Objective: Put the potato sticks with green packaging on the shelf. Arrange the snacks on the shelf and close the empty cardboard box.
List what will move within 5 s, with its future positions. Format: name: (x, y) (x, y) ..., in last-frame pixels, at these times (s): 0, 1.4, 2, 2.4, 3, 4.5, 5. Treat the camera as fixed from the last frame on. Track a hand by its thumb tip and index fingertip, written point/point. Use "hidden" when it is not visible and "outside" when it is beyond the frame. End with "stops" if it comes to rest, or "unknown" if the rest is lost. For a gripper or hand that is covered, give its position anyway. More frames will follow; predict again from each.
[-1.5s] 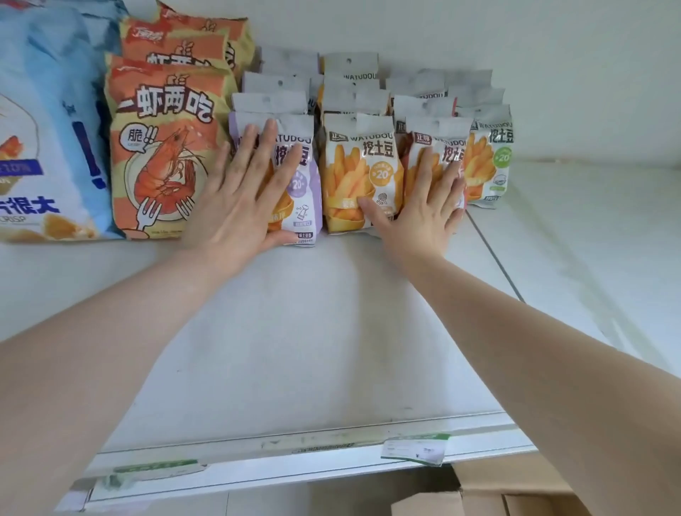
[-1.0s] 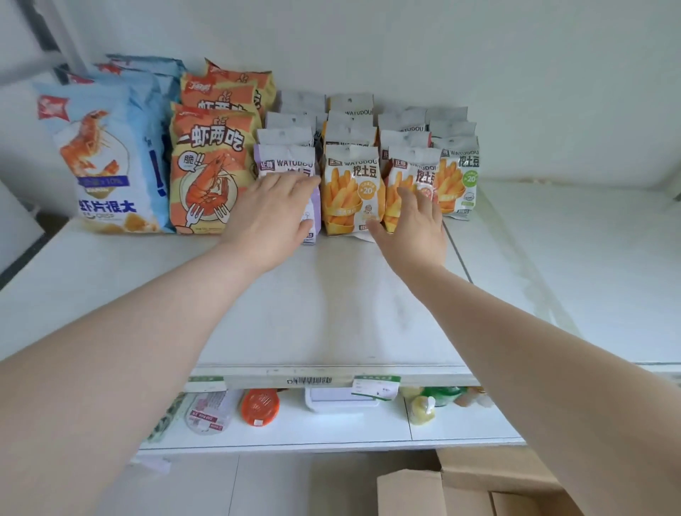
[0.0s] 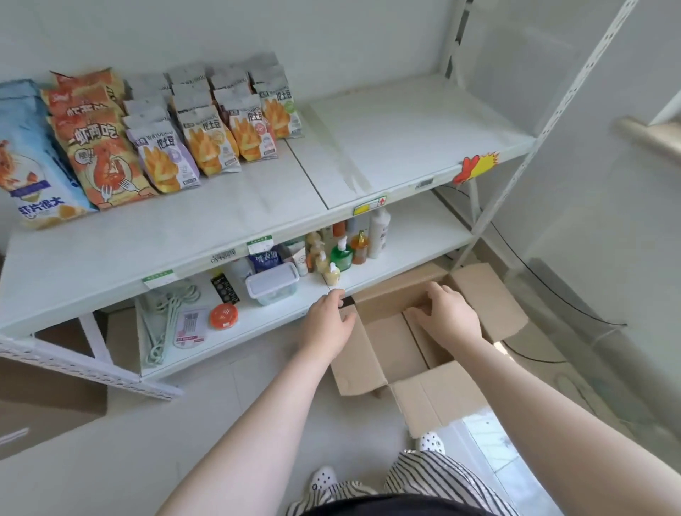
brown cardboard box: (417, 338) (422, 325) (423, 340) (426, 337) (428, 339) (452, 328) (429, 340)
left hand: (351, 309)/(344, 289) (362, 372)/(341, 400) (364, 389)/(369, 383) (404, 358)/(380, 365) (411, 370)/(377, 376) (467, 301)/(456, 305) (415, 351)/(387, 347)
right hand: (415, 308)/(423, 293) (374, 345)/(379, 341) (374, 343)/(377, 351) (395, 342)/(397, 346) (410, 353)/(413, 358) (488, 325)/(487, 330) (455, 339)/(466, 319)

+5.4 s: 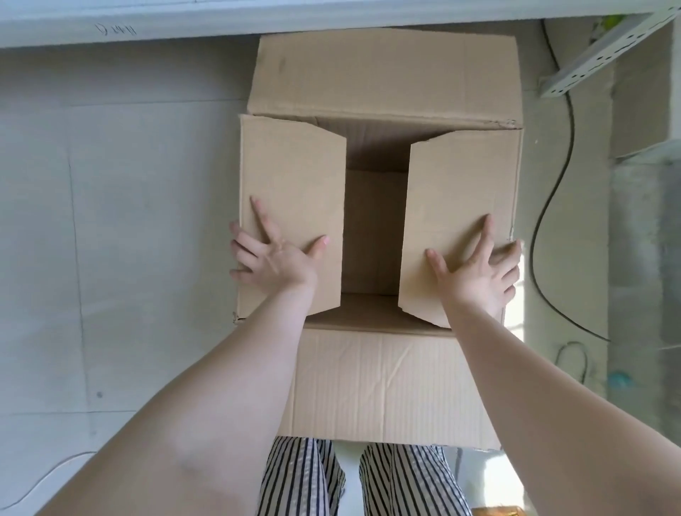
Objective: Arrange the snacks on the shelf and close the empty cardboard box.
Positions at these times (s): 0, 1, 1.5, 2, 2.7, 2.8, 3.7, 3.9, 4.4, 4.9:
brown cardboard box: (375, 226) (378, 262) (376, 264) (377, 288) (373, 254) (372, 244) (373, 243) (374, 251) (385, 284) (374, 253)
left hand: (328, 236)/(251, 201) (295, 131)/(244, 144) (274, 91)/(226, 96) (269, 210)/(216, 199) (306, 240)/(237, 234) (306, 230)/(237, 221) (330, 394)/(285, 427) (329, 406)/(289, 442) (323, 371)/(322, 377) (311, 284)/(237, 258)
right hand: (431, 249)/(493, 218) (451, 115)/(499, 117) (480, 94)/(535, 98) (492, 187)/(543, 216) (429, 225)/(518, 235) (429, 215)/(519, 226) (406, 400)/(439, 451) (407, 410)/(427, 449) (437, 364)/(443, 376) (441, 272)/(513, 255)

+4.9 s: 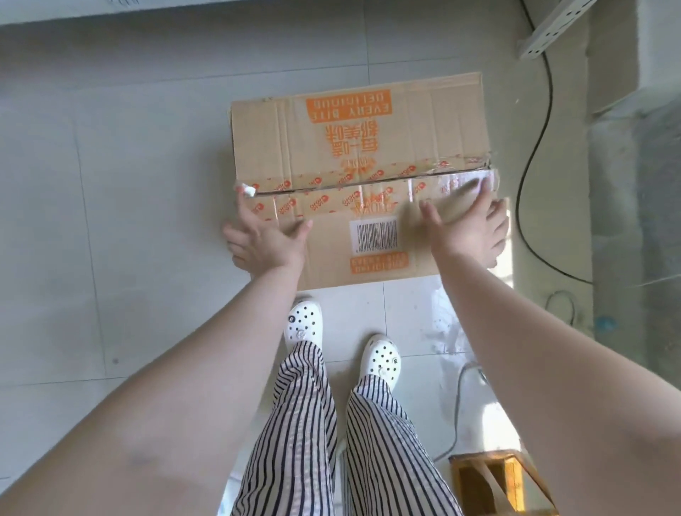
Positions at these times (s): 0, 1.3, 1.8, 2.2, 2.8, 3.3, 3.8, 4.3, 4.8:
brown cardboard box: (364, 186) (303, 204) (185, 220) (78, 252) outside outside outside outside outside
left hand: (308, 219)/(241, 197) (219, 220)/(197, 253) (117, 273)/(120, 310) (34, 325)/(55, 361) outside outside outside outside outside
right hand: (425, 199)/(489, 182) (362, 172)/(422, 185) (212, 167)/(278, 149) (81, 189)/(144, 152) outside outside outside outside outside

